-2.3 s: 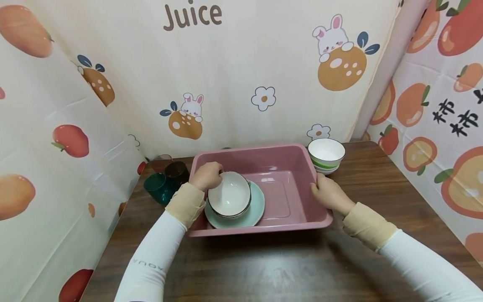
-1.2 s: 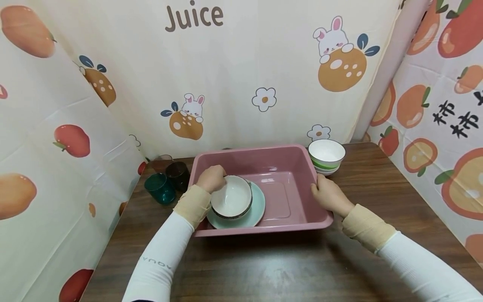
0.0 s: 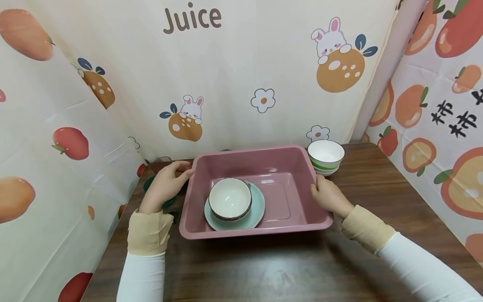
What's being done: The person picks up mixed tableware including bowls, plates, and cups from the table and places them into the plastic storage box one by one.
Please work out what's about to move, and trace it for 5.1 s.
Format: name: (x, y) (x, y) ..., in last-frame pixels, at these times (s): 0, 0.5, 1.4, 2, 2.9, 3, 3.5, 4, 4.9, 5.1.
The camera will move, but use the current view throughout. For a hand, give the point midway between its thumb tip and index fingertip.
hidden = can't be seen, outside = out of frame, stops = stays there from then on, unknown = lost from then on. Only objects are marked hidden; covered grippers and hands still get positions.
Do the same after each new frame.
white bowl with dark rim: (326, 153) (326, 153) (326, 153) (326, 153) (326, 155) (326, 156) (327, 155) (323, 144) (304, 144) (297, 150)
left hand: (191, 167) (190, 188) (192, 194) stops
right hand: (315, 184) (315, 184) (319, 169) (343, 141) (347, 161) (347, 161) (348, 159) (344, 150) (323, 146) (316, 150)

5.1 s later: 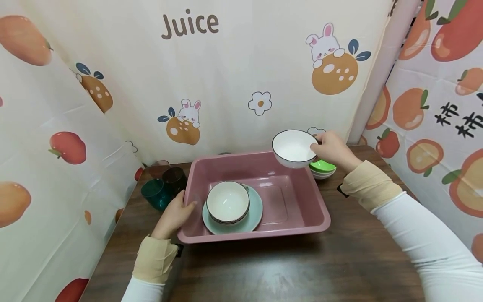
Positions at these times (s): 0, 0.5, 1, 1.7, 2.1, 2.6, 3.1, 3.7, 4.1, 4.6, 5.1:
white bowl with dark rim: (295, 148) (281, 158) (268, 166) (254, 179) (249, 181) (228, 185) (227, 193) (228, 199) stops
left hand: (190, 197) (190, 174) (234, 165) (239, 179) (232, 179) (216, 179) (216, 179) (220, 182) (220, 183) (220, 185) (225, 185)
right hand: (313, 149) (301, 159) (284, 164) (272, 177) (269, 174) (302, 171) (308, 191) stops

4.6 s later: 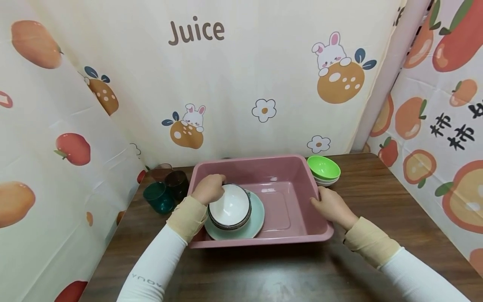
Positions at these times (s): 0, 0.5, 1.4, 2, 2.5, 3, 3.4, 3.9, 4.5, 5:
left hand: (223, 189) (228, 189) (224, 189) (205, 181) (191, 192) (192, 201) (192, 206) stops
right hand: (314, 199) (314, 198) (314, 197) (313, 198) (314, 198) (314, 197) (313, 197) (316, 182) (336, 152) (341, 165)

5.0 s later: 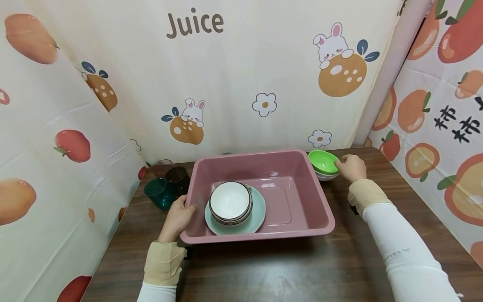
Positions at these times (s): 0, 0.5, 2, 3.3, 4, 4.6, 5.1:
green plastic bowl: (324, 162) (324, 162) (324, 146) (277, 164) (267, 173) (261, 175) (254, 180)
left hand: (193, 202) (192, 202) (192, 204) (193, 201) (185, 173) (232, 168) (243, 176)
right hand: (342, 160) (342, 164) (343, 144) (293, 157) (282, 165) (275, 168) (267, 171)

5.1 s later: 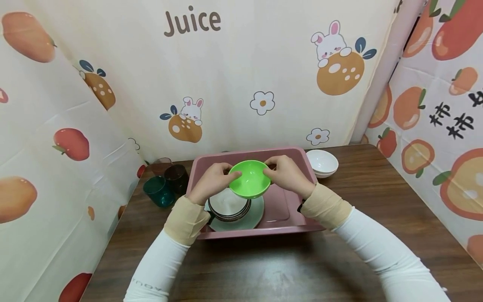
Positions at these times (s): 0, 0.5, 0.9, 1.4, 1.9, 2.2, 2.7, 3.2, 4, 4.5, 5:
green plastic bowl: (250, 179) (249, 181) (240, 177) (230, 185) (230, 193) (229, 196) stops
left hand: (239, 175) (235, 175) (226, 172) (217, 178) (217, 184) (218, 185) (219, 185) (221, 183) (225, 183) (223, 183) (208, 176)
right hand: (264, 170) (263, 171) (278, 168) (309, 173) (309, 181) stops

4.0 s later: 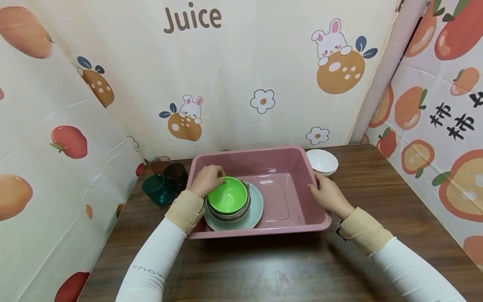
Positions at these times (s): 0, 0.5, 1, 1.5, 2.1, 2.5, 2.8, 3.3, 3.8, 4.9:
left hand: (224, 181) (223, 182) (207, 175) (186, 178) (192, 200) stops
right hand: (311, 179) (311, 179) (311, 180) (312, 179) (312, 179) (312, 178) (319, 167) (333, 142) (337, 153) (340, 165)

